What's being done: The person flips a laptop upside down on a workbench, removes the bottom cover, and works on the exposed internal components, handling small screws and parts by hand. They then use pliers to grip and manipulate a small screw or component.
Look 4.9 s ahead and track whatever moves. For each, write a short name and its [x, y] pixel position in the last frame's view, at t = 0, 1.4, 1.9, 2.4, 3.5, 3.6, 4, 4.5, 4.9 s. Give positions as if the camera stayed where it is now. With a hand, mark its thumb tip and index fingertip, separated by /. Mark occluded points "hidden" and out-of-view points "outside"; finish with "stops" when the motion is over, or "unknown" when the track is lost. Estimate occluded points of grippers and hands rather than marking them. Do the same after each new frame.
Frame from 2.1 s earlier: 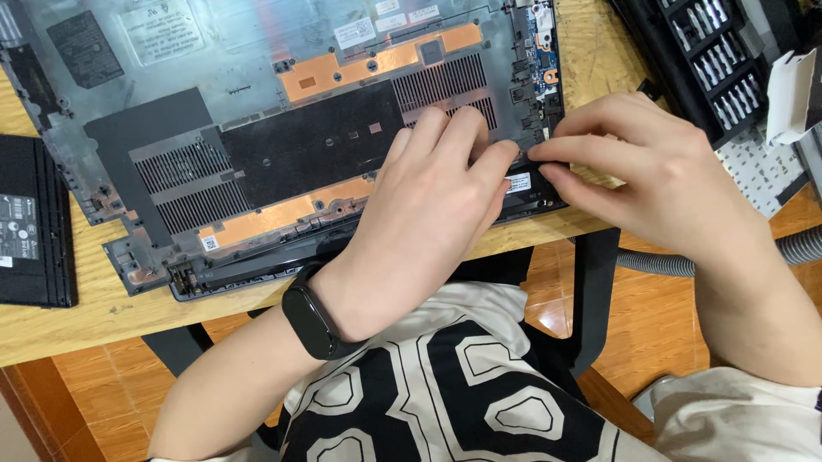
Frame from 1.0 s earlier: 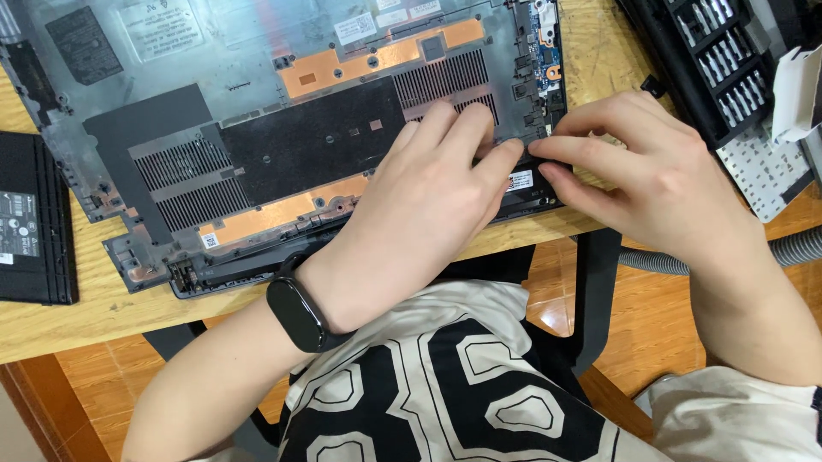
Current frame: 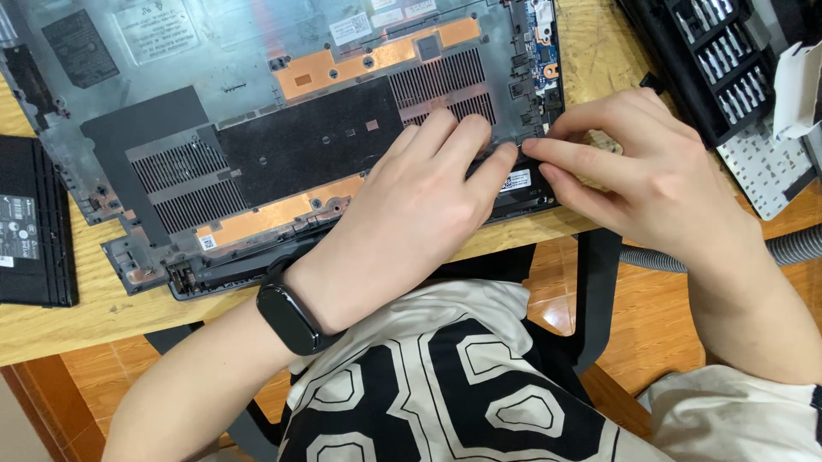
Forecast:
left hand: [475, 189]/[501, 138] [478, 191]/[507, 138] [479, 188]/[502, 144] [475, 188]/[503, 141] [479, 173]/[497, 139] [478, 175]/[496, 141] [485, 182]/[509, 138] [482, 172]/[504, 124] [477, 173]/[501, 120]

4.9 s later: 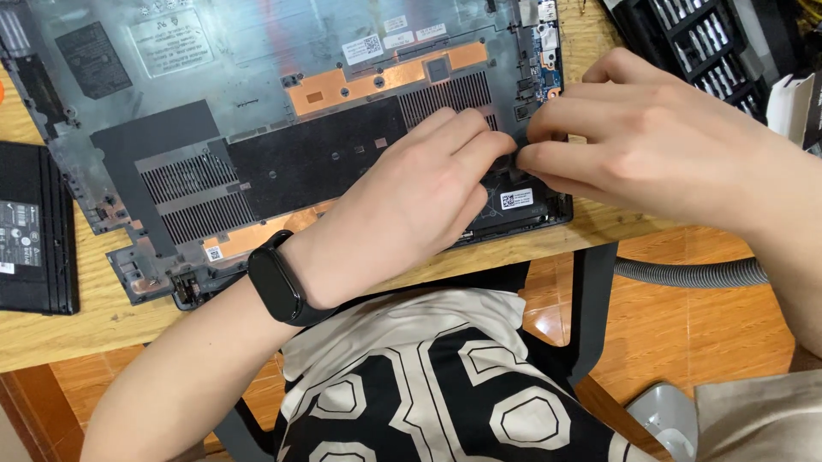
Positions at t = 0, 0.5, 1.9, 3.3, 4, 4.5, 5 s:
laptop bottom cover with copper foil: [298, 110] [286, 112] [263, 137] [137, 213] [143, 216] [137, 209] [153, 203]
left hand: [479, 189]/[504, 141] [475, 190]/[499, 142] [484, 245]/[520, 232] [339, 346]/[367, 327] [353, 344]/[377, 324] [352, 341]/[376, 319] [359, 339]/[380, 321]
right hand: [561, 185]/[536, 157] [574, 181]/[535, 152] [541, 247]/[539, 213] [393, 361]/[364, 343] [395, 369]/[355, 343] [389, 364]/[347, 339] [413, 342]/[388, 325]

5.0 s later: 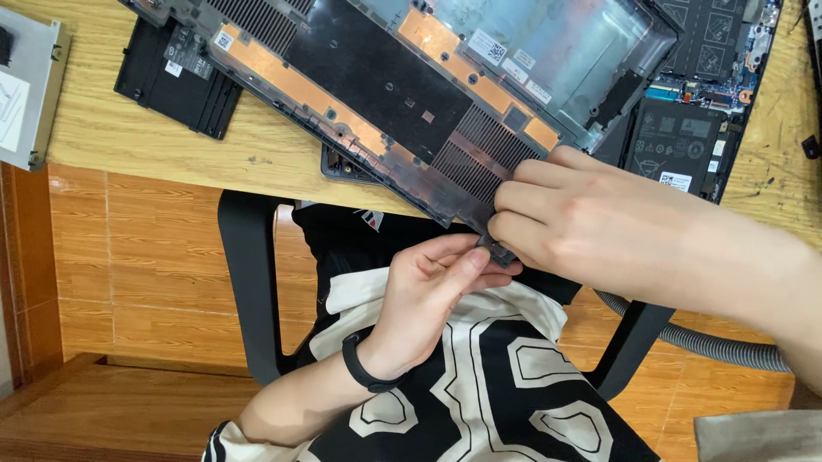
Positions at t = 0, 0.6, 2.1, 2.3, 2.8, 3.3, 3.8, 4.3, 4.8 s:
left hand: [477, 254]/[495, 246] [480, 254]/[502, 244] [482, 250]/[498, 237] [482, 249]/[498, 236] [483, 249]/[501, 237] [487, 249]/[507, 237] [499, 244]/[519, 232] [482, 249]/[498, 235] [486, 251]/[499, 237]
right hand: [550, 259]/[529, 237] [529, 260]/[519, 231] [543, 248]/[527, 218] [547, 235]/[520, 203] [551, 232]/[534, 216] [540, 243]/[545, 221] [538, 265]/[549, 252] [536, 269]/[540, 261] [518, 278]/[532, 270]

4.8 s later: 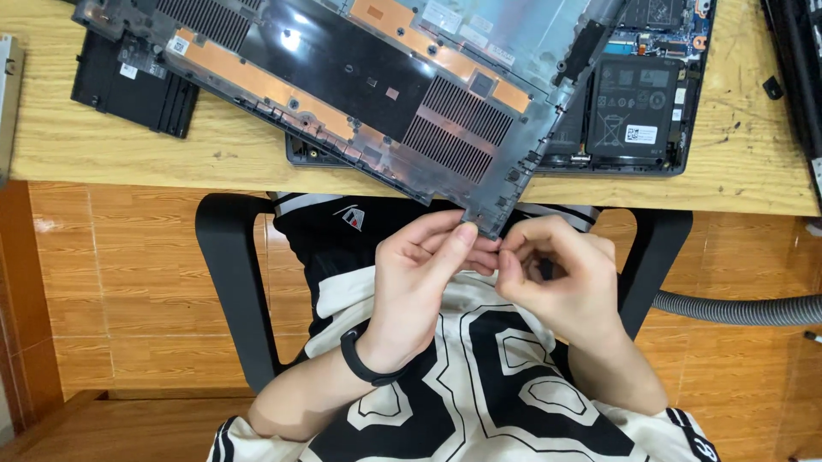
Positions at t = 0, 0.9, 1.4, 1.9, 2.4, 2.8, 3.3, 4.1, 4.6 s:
laptop bottom cover with copper foil: [351, 12] [347, 11] [350, 13] [356, 16] [354, 17] [357, 23] [360, 29] [363, 18] [360, 20]
tiny screw: hidden [498, 240] [499, 235] [496, 221] hidden hidden hidden hidden hidden
right hand: [499, 256]/[512, 246] [498, 248]/[509, 240] [500, 240]/[512, 228] [513, 224]/[509, 203] [494, 229]/[489, 212] [489, 227]/[493, 214] [483, 227]/[499, 225] [478, 214]/[490, 220] [487, 221]/[487, 214]

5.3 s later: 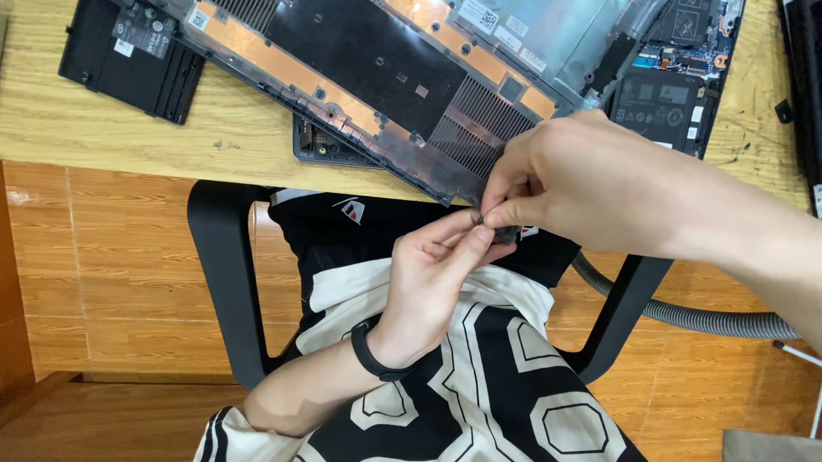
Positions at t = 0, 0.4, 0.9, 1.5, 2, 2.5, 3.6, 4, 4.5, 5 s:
laptop bottom cover with copper foil: [388, 4] [392, 7] [399, 1] outside outside outside outside outside outside outside
left hand: [485, 230]/[506, 214] [486, 235]/[508, 218] [495, 229]/[515, 210] [510, 199]/[542, 201] [555, 175]/[570, 177] [653, 108]/[669, 100] [625, 73]/[649, 38] [658, 38]/outside [638, 48]/outside [633, 47]/outside
right hand: [493, 216]/[498, 203] [537, 242]/[529, 213] [565, 246]/[531, 207] [556, 229]/[549, 189] [633, 170]/[655, 130] [720, 84]/[708, 45] [687, 77]/[694, 51] [775, 30]/[776, 10] [651, 102]/[651, 80] [653, 118]/[666, 99]

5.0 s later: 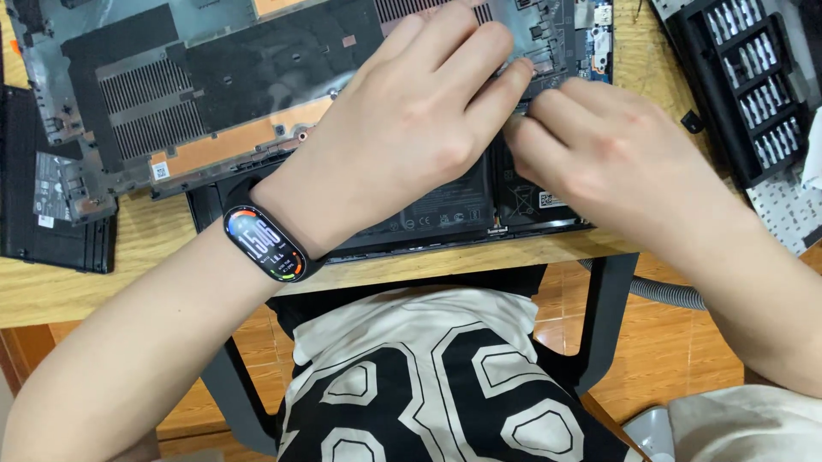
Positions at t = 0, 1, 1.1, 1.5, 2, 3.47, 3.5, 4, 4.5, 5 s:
laptop bottom cover with copper foil: [257, 15] [272, 17] [270, 14] [271, 9] [268, 16] outside outside outside [260, 26] [254, 18]
tiny screw: hidden [647, 127] [643, 124] hidden hidden hidden hidden hidden hidden [612, 115]
left hand: [473, 108]/[503, 60] [483, 124]/[510, 79] [481, 130]/[506, 87] [483, 142]/[524, 89] [470, 132]/[501, 87] [527, 126]/[527, 92] [529, 128]/[527, 92] [505, 148]/[513, 117] [475, 269]/[465, 254] [448, 266]/[442, 257]
right hand: [534, 154]/[537, 137] [653, 133]/[660, 126] [653, 133]/[656, 120] [582, 110]/[592, 42] [546, 67]/[542, 3] [546, 89]/[530, 20] [545, 88]/[529, 21] [552, 96]/[545, 32] [500, 207]/[490, 167] [617, 127]/[633, 107]

